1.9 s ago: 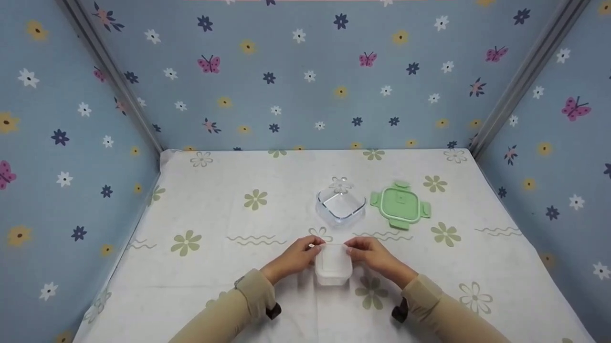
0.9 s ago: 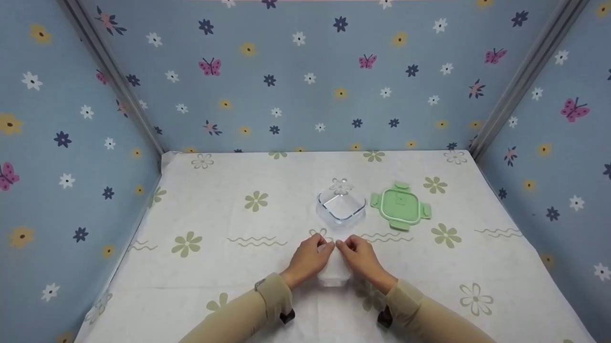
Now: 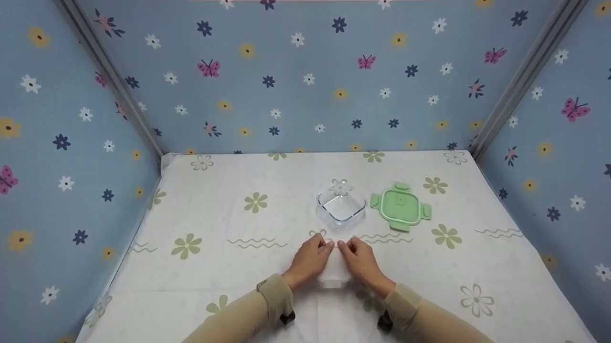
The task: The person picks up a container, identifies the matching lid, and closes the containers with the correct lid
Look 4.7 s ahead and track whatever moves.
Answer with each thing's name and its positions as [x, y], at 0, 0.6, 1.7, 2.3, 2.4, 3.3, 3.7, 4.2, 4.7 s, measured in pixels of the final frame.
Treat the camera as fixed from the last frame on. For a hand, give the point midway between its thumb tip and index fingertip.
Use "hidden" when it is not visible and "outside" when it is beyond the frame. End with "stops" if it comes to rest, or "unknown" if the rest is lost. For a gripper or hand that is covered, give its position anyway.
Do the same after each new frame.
small white plastic container with lid: [334, 266] [335, 266] [332, 265] [333, 265] [333, 265] [325, 249] [318, 242] [311, 236] [305, 231]
left hand: [323, 241] [322, 240] [323, 256] [321, 259] [320, 259] [312, 244] [305, 236] [298, 230] [291, 226]
right hand: [335, 242] [335, 242] [337, 245] [335, 256] [335, 256] [328, 242] [321, 235] [313, 229] [309, 226]

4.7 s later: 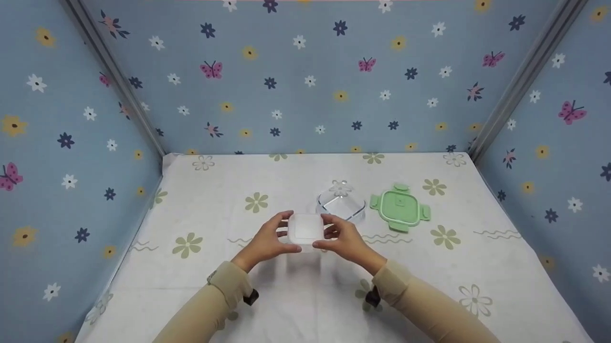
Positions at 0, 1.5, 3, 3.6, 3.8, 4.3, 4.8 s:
small white plastic container with lid: [305, 231] [284, 214] [281, 219] stops
left hand: [292, 225] [269, 208] [265, 211] [263, 206] [262, 204] [268, 203] [276, 202]
right hand: [309, 225] [290, 211] [287, 214] [292, 214] [296, 214] [307, 213] [320, 212]

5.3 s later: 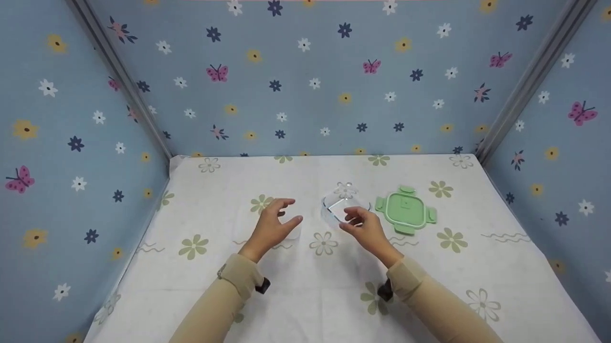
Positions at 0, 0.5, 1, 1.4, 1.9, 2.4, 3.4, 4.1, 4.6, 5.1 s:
left hand: [293, 205] [308, 209] [318, 209] [320, 209] [323, 207] [322, 202] [322, 203] [322, 204] [321, 206] [322, 210]
right hand: [335, 214] [344, 213] [354, 209] [362, 206] [364, 204] [365, 200] [359, 201] [358, 203] [358, 207] [360, 210]

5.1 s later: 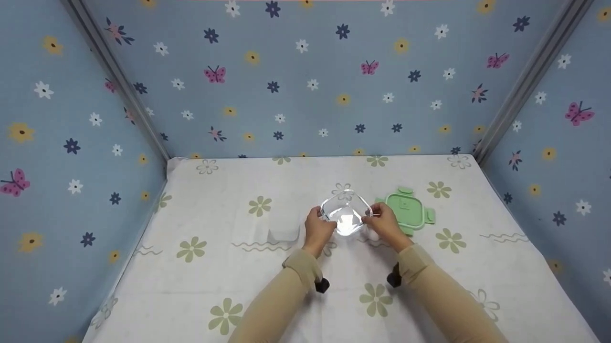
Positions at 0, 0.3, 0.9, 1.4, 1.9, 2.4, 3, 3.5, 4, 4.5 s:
clear square glass container: [346, 214] [346, 216] [346, 222] [347, 228] [346, 234] [343, 241] [339, 249] [336, 254] [335, 258] [334, 260]
left hand: [321, 211] [322, 213] [322, 218] [322, 221] [320, 224] [317, 228] [312, 237] [309, 242] [308, 246] [309, 248]
right hand: [359, 211] [360, 212] [362, 217] [362, 221] [360, 227] [358, 235] [354, 243] [352, 248] [352, 253] [352, 256]

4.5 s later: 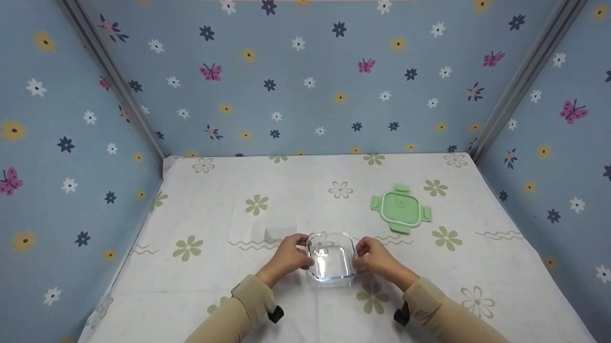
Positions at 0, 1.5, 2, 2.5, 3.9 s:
right hand: [348, 254] [348, 255] [348, 256] [351, 244] [378, 222]

